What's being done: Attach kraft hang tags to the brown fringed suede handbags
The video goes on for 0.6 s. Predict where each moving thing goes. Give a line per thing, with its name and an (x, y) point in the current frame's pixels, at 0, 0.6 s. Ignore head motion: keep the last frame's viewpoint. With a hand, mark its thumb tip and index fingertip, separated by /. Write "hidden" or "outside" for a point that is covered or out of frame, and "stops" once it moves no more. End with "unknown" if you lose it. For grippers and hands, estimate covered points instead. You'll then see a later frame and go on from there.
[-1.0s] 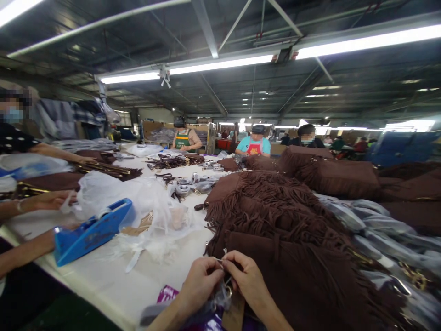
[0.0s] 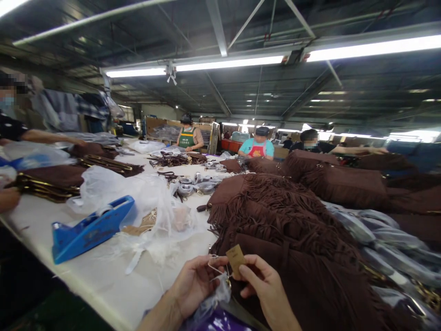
kraft hang tag with white string: (236, 261) (196, 243)
left hand: (213, 260)/(220, 261) (196, 245)/(200, 239)

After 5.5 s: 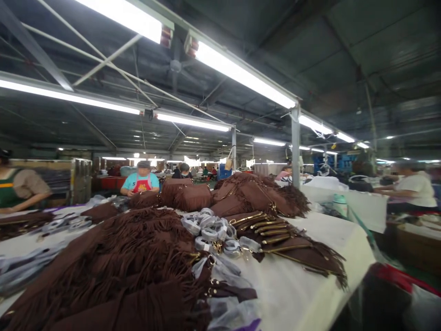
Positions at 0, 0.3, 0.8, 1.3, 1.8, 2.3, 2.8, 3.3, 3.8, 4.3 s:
coiled plastic-wrapped strap with gold clasps: (249, 245) (249, 245) (248, 244) (163, 307) outside outside outside outside outside outside

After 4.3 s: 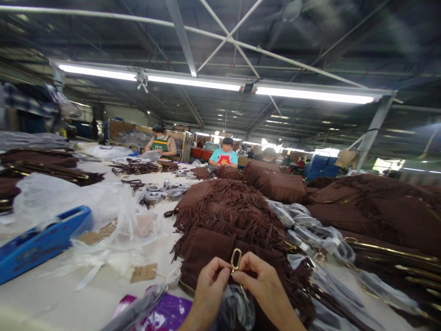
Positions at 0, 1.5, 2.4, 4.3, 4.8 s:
brown fringed suede handbag: (234, 262) (254, 284) (232, 278) (227, 254) (237, 262)
coiled plastic-wrapped strap with gold clasps: (236, 306) hidden (237, 323) hidden hidden
left hand: (231, 271)/(232, 273) (220, 244)/(215, 255) (208, 292)/(212, 281) (207, 279)/(208, 280) (210, 256)/(207, 260)
right hand: (239, 273)/(244, 278) outside (223, 266)/(220, 280) unknown

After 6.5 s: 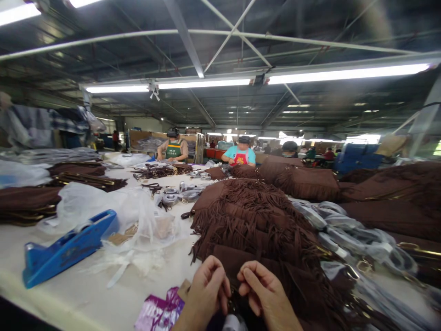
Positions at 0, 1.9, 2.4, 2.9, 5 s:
brown fringed suede handbag: (258, 280) (273, 297) (287, 322) (267, 299) (279, 248)
left hand: (228, 266)/(223, 278) (232, 282)/(231, 295) (230, 273)/(234, 285) (214, 303)/(239, 306) (250, 249)/(246, 240)

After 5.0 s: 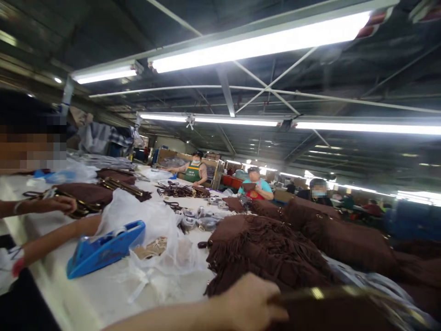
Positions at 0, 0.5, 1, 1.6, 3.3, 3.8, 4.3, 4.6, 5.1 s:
brown fringed suede handbag: (269, 271) (280, 322) outside outside outside stops
kraft hang tag with white string: hidden hidden hidden hidden hidden hidden (215, 258) (281, 311) outside
left hand: (286, 307)/(279, 294) (225, 254)/(226, 262) outside (232, 308)/(236, 312) (177, 308)/(176, 314) unknown

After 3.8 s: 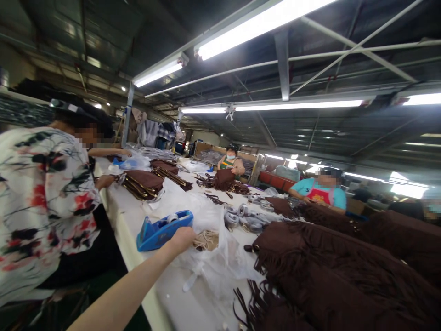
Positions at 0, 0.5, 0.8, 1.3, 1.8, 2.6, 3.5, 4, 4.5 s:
kraft hang tag with white string: hidden (299, 282) outside outside hidden hidden hidden hidden hidden

